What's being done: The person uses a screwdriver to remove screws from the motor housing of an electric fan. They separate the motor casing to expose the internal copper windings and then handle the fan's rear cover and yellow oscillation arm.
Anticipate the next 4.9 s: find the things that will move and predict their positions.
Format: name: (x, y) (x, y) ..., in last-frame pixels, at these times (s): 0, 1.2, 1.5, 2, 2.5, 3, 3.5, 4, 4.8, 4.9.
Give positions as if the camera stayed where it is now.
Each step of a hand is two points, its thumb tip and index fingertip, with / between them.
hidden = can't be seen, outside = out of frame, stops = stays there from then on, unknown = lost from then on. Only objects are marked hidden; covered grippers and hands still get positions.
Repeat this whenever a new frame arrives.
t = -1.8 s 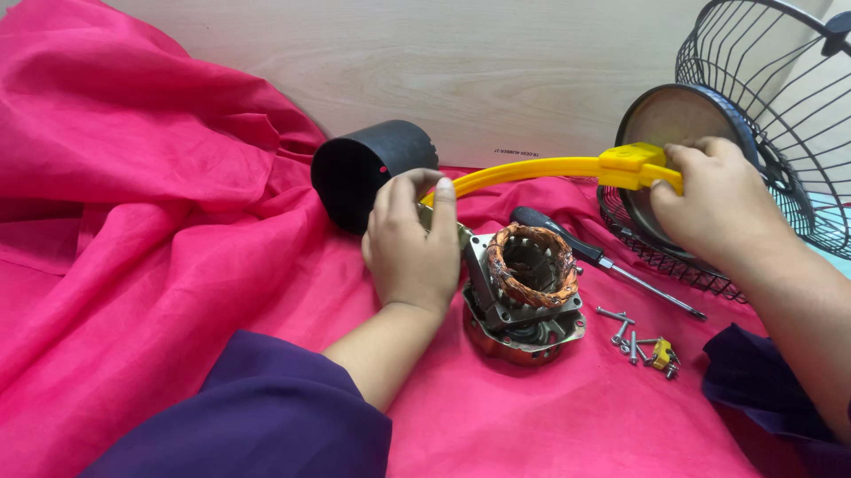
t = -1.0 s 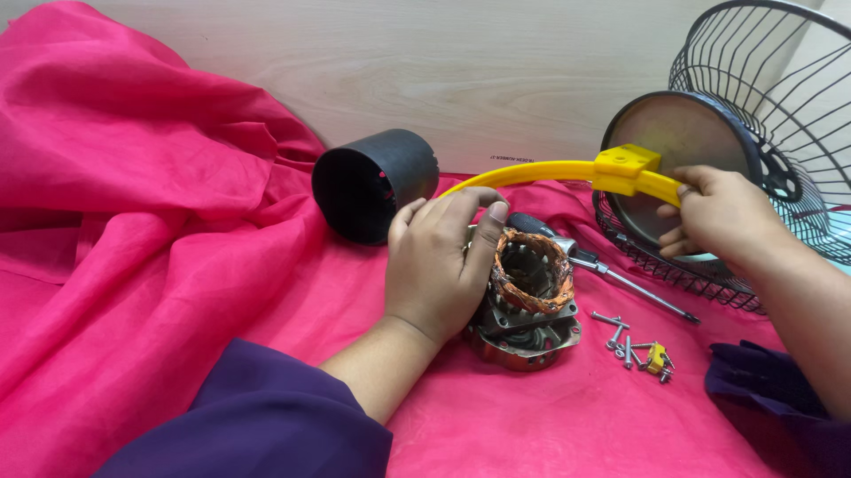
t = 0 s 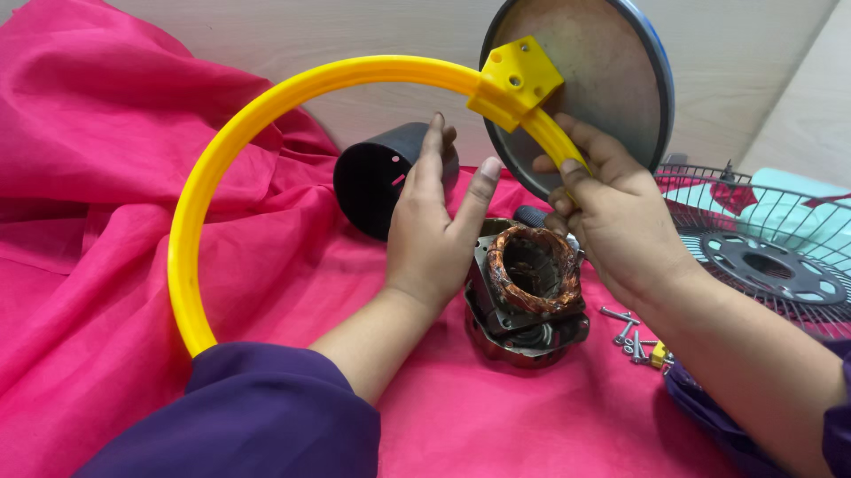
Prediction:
round blue fan base with curved yellow arm: (552, 82) (530, 99) (542, 86) (533, 79) (523, 85) (499, 102) (483, 124) (454, 155) stops
black wire fan grille: (765, 263) (765, 263) (765, 263) (765, 263) (765, 263) (765, 263) (765, 263) (830, 264) outside outside
left hand: (494, 166)/(433, 113) (493, 93)/(471, 85) (502, 78)/(491, 80) (509, 44)/outside (483, 51)/(508, 39) (433, 45)/(476, 62) (485, 165)/(472, 144) (436, 194)/(438, 168) (437, 205)/(448, 201) (435, 202)/(445, 195)
right hand: (567, 164)/(556, 123) (504, 196)/(527, 124) (501, 211)/(517, 124) (535, 187)/(514, 176) (557, 156)/(592, 131) (528, 192)/(574, 133) (545, 199)/(545, 173) (570, 232)/(570, 230) (598, 273)/(576, 224) (594, 271)/(575, 231)

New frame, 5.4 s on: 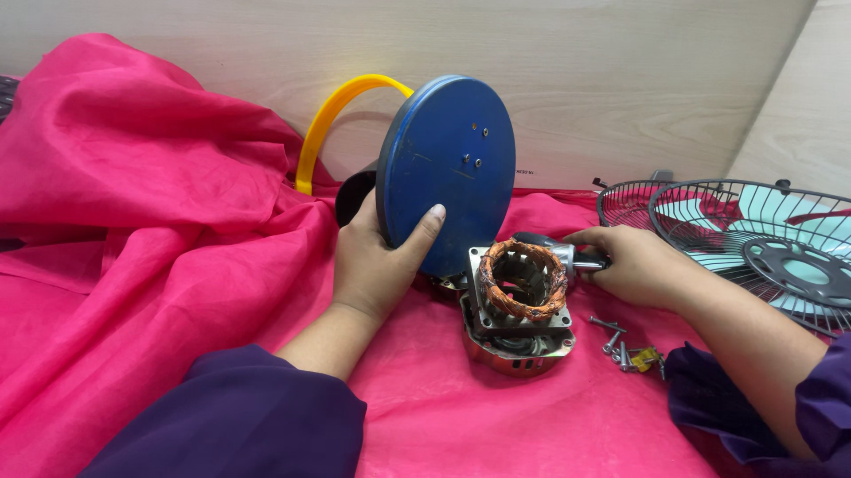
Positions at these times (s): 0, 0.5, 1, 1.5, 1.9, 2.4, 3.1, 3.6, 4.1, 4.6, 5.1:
round blue fan base with curved yellow arm: (444, 174) (450, 170) (453, 170) (438, 169) (425, 169) stops
black-handled screwdriver: (585, 259) (615, 212) (672, 142) (634, 192) (606, 226) (600, 205) (597, 205) (595, 203) (592, 200) (577, 207) (570, 216)
left hand: (438, 212)/(420, 185) (462, 215)/(368, 117) (454, 212)/(437, 194) (433, 214)/(434, 204) (423, 222)/(421, 208) (428, 220)/(429, 206) (427, 226)/(428, 211) (434, 229)/(429, 217) stops
right hand: (584, 274)/(571, 239) (604, 220)/(600, 190) (691, 111)/(657, 129) (828, 90)/(615, 176) (624, 206)/(576, 210) (612, 186)/(565, 180) (614, 201)/(579, 178) (585, 214)/(599, 198) (590, 215)/(595, 175) (590, 206)/(580, 193) (574, 229)/(579, 194)

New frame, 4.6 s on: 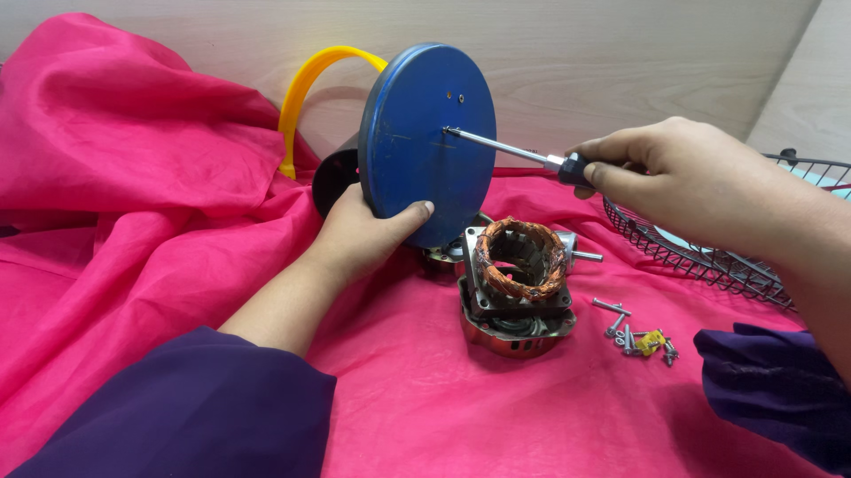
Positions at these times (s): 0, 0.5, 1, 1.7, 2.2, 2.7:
right hand: (591, 175)/(581, 162) (574, 200)/(580, 163) (596, 172)/(568, 149) (571, 199)/(576, 154) (587, 193)/(571, 157) (571, 198)/(562, 153)

